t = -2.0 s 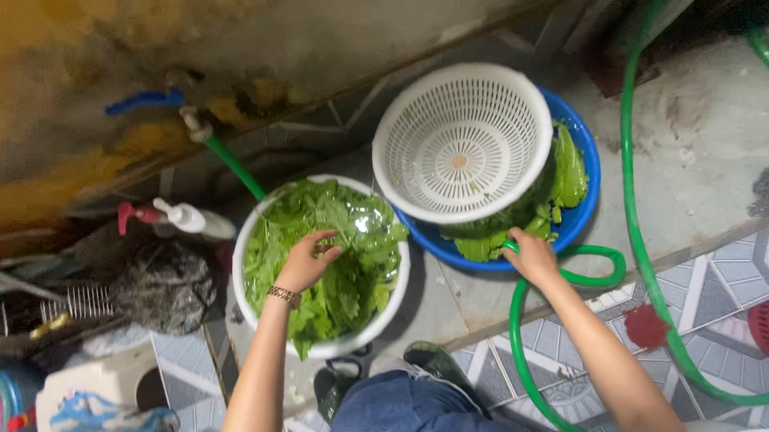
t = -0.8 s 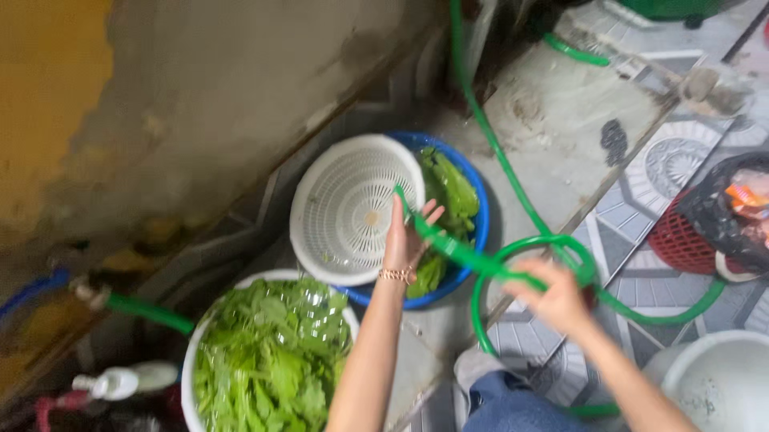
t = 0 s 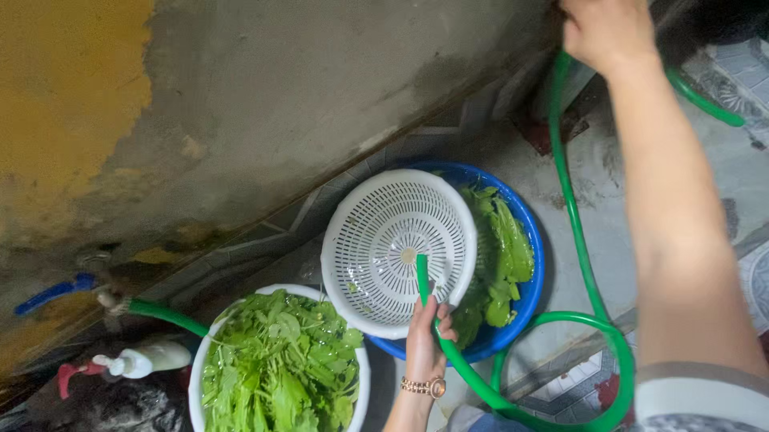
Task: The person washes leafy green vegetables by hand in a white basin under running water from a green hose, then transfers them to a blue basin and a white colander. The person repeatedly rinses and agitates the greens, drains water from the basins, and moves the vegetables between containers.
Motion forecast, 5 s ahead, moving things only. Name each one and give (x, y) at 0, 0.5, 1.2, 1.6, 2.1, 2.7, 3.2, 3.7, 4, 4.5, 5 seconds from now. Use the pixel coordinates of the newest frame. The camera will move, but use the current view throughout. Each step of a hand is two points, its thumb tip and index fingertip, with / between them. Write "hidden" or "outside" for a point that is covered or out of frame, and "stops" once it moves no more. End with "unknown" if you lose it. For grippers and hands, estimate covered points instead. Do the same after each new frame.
white plastic colander: (399, 252) (399, 252) (350, 236) (278, 240) (277, 252) (265, 240) (265, 235) (259, 229) (303, 208) (579, 236) (627, 239)
long green hose: (493, 397) (488, 377) outside outside outside outside outside outside outside outside (632, 421)
left hand: (431, 299)/(432, 301) (421, 290)/(415, 274) (328, 268)/(317, 252) (190, 291)/(185, 276) (206, 302)/(226, 293) (188, 311)/(214, 288) (190, 309)/(215, 284) (180, 307)/(208, 279) (267, 292)/(257, 264) (536, 319)/(556, 298) (581, 321)/(612, 306)
right hand: (572, 22)/(564, 9) (399, 270)/(397, 230) (349, 341)/(336, 317) (226, 332)/(219, 301) (239, 310)/(240, 290) (311, 291)/(314, 271) (230, 356)/(230, 326) (325, 313)/(324, 294) (361, 319)/(358, 287) (623, 321)/(612, 310) (522, 319)/(527, 302)

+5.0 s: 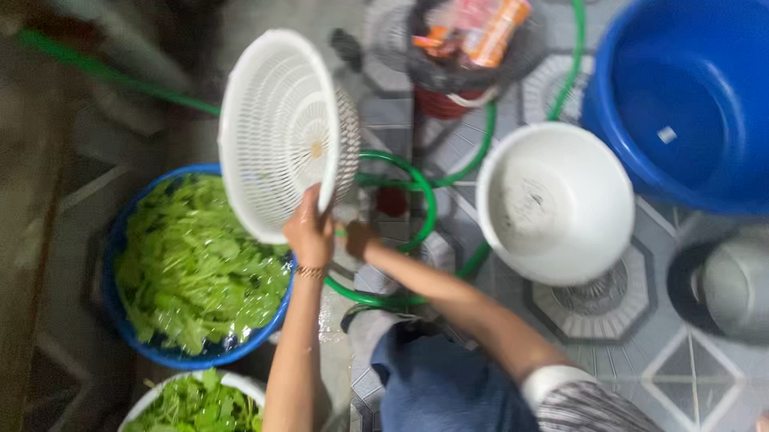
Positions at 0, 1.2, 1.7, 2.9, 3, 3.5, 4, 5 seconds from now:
white plastic colander: (288, 137) (354, 150) (286, 122) (388, 122) (389, 121) (302, 88) (284, 107) (292, 126)
long green hose: (423, 228) (404, 236) (399, 222) (390, 265) (392, 264) (405, 275) (403, 284) (377, 297)
white basin with dark specks: (555, 203) (555, 203) (552, 188) (402, 144) (403, 142) (315, 106) (287, 125) (227, 231)
left hand: (326, 213)/(319, 187) (345, 236)/(340, 217) (304, 214)/(296, 194) (350, 291)/(341, 316) (348, 307)/(345, 335) (340, 313)/(340, 325) (340, 311)/(338, 310) (316, 283)/(326, 278)
right hand: (343, 239)/(337, 225) (331, 290)/(331, 284) (520, 244)/(517, 239) (431, 201)/(428, 193) (432, 198)/(429, 190) (354, 145)/(353, 137) (344, 153)/(340, 153) (268, 284)/(258, 278)

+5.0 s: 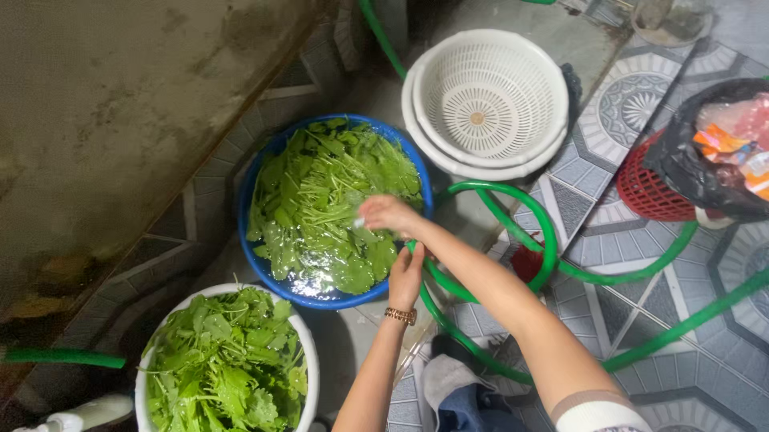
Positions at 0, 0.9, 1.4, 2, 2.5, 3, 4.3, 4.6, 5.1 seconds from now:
white plastic colander: (489, 100) (502, 83) (278, 168) (320, 124) (318, 130) (457, 35) (509, 72) stops
long green hose: (463, 292) (457, 318) (384, 316) (405, 299) (424, 315) (425, 323) (449, 276) (400, 242) (366, 179)
left hand: (419, 245)/(425, 247) (358, 260)/(358, 242) (244, 245)/(236, 214) (271, 241)/(258, 216) (318, 248)/(308, 218) (312, 268)/(305, 249) (334, 276)/(311, 262) (432, 297)/(406, 267) (358, 190)/(387, 196)
right hand: (369, 221)/(364, 212) (462, 127)/(466, 127) (307, 181)/(302, 180) (371, 140)/(360, 139) (374, 126)/(353, 125) (490, 75)/(484, 46) (354, 295)/(339, 271) (303, 235)/(300, 212) (378, 201)/(373, 186)

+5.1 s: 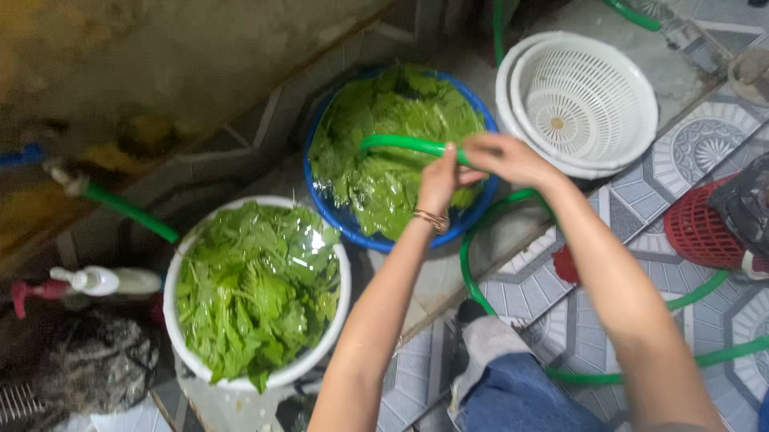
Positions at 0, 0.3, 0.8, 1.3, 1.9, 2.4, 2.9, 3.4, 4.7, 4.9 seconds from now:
long green hose: (433, 148) (471, 91) (463, 70) (448, 69) (436, 50) stops
bunch of leafy greens: (257, 292) (257, 292) (257, 292) (257, 292) (255, 286) (276, 276) (272, 287) stops
left hand: (449, 145)/(469, 161) (438, 126)/(443, 131) (239, 312)/(237, 302) (211, 312)/(207, 301) (279, 297)/(238, 270) (283, 301)/(262, 282) (205, 282)/(203, 279) (254, 307)/(261, 288) (216, 350)/(219, 336) (215, 348)/(219, 332)
right hand: (471, 158)/(467, 145) (506, 115)/(511, 88) (484, 88)/(507, 54) (466, 107)/(472, 86) (272, 268)/(264, 219) (272, 282)/(284, 244) (253, 187)/(262, 184) (288, 191)/(294, 190) (255, 199)/(260, 197) (242, 197)/(246, 195)

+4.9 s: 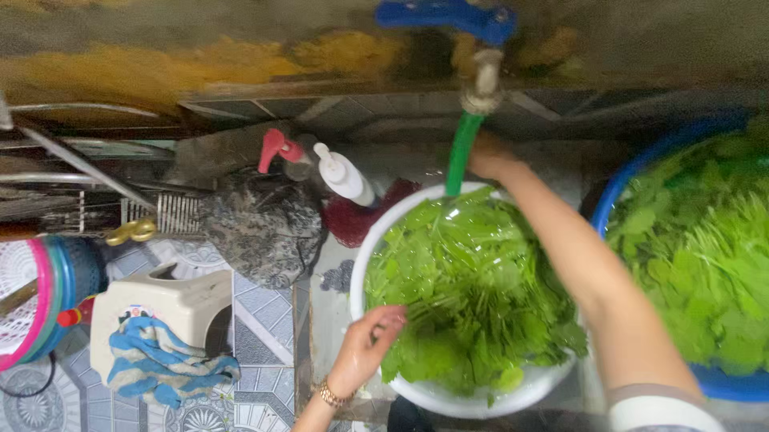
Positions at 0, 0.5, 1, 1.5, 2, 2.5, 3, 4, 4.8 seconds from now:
left hand: (396, 330)/(404, 311) (453, 324)/(448, 255) (434, 301)/(429, 262) (454, 320)/(412, 261) (468, 323)/(448, 267) (459, 300)/(439, 250) (455, 294)/(429, 252) (407, 335)/(407, 313) (417, 298)/(404, 256)
right hand: (464, 152)/(463, 151) (483, 317)/(459, 247) (475, 258)/(467, 239) (476, 268)/(504, 225) (484, 298)/(488, 268) (461, 292)/(491, 265) (463, 295)/(485, 263) (460, 175)/(459, 167) (520, 275)/(513, 236)

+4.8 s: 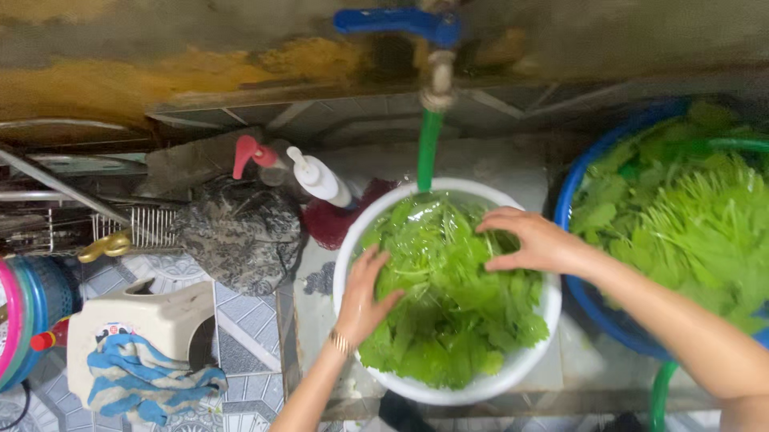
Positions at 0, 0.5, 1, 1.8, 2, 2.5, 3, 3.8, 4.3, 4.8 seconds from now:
bunch of leafy greens: (447, 294) (449, 290) (449, 286) (443, 283) (445, 274) (479, 299) (529, 315) outside outside outside
left hand: (399, 293)/(384, 254) (449, 294)/(443, 245) (437, 340)/(441, 267) (421, 302)/(380, 245) (442, 306)/(402, 257) (471, 367)/(449, 287) (410, 316)/(431, 263) outside (687, 369)/(686, 342) (399, 321)/(352, 318)
right hand: (494, 264)/(486, 227) (454, 289)/(455, 252) (452, 320)/(474, 266) (476, 303)/(510, 253) (443, 295)/(476, 258) (456, 324)/(467, 285) (529, 309)/(536, 274) outside outside (631, 283)/(618, 258)

